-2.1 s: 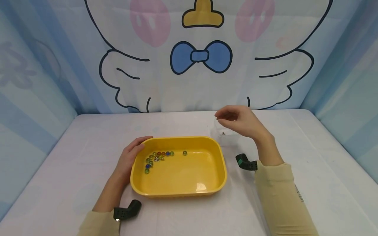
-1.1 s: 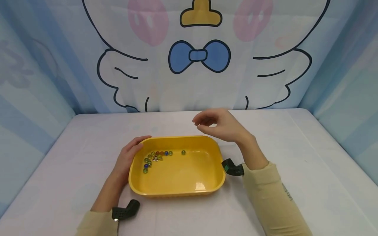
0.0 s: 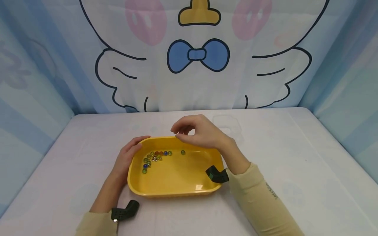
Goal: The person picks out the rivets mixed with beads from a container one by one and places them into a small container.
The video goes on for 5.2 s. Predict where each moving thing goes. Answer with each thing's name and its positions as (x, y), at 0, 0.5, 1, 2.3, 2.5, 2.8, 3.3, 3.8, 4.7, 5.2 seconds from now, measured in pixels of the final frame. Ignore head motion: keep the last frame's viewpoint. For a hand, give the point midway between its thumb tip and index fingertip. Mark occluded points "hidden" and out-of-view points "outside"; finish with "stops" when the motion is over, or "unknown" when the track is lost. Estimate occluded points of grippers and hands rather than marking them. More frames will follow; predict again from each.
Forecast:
right hand: (176, 134) (171, 139) (168, 145) (163, 159) (162, 160) (161, 161) (161, 163) (165, 165) (165, 160) (167, 152)

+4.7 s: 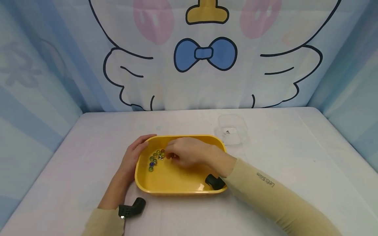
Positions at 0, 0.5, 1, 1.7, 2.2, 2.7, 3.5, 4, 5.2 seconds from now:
small silver rivet: hidden hidden (176, 140) (187, 126) (193, 123) (207, 120) (220, 119) (226, 120) hidden
right hand: (171, 159) (173, 151) (177, 141) (187, 127) (195, 124) (208, 120) (222, 120) (228, 121) (223, 116)

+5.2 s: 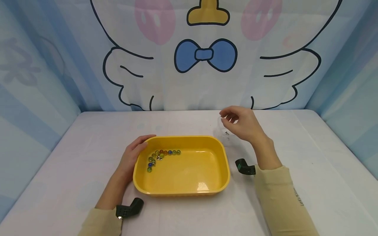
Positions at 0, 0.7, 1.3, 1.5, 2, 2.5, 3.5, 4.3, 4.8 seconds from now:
right hand: (223, 118) (215, 116) (206, 117) (202, 118) (195, 121) (183, 128) (170, 148) (165, 158) (162, 160)

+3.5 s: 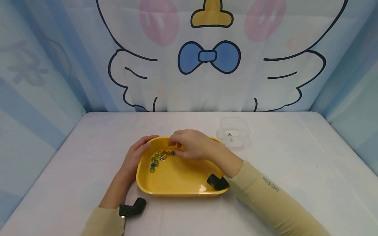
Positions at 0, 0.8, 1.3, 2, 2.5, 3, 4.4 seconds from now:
right hand: (173, 148) (168, 158) (165, 160) (167, 164) (169, 164) (169, 161) (175, 139)

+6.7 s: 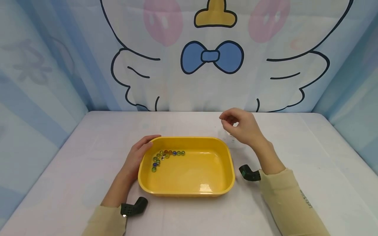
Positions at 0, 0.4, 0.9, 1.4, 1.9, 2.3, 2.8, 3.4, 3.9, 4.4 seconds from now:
small silver rivet: (221, 120) (225, 121) (230, 121) hidden hidden hidden hidden hidden hidden hidden
right hand: (223, 121) (227, 121) (231, 121) (233, 119) (229, 118) (226, 117) (218, 117) (216, 112) (206, 113) (191, 121)

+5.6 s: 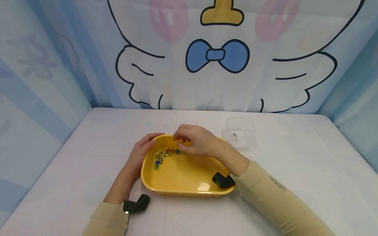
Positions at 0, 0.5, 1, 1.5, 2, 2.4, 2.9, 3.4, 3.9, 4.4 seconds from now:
small silver rivet: hidden hidden hidden hidden hidden hidden (165, 161) (163, 162) (167, 167) (170, 169)
right hand: (178, 143) (174, 151) (171, 156) (167, 159) (168, 161) (169, 163) (171, 165) (168, 165) (170, 168) (172, 169)

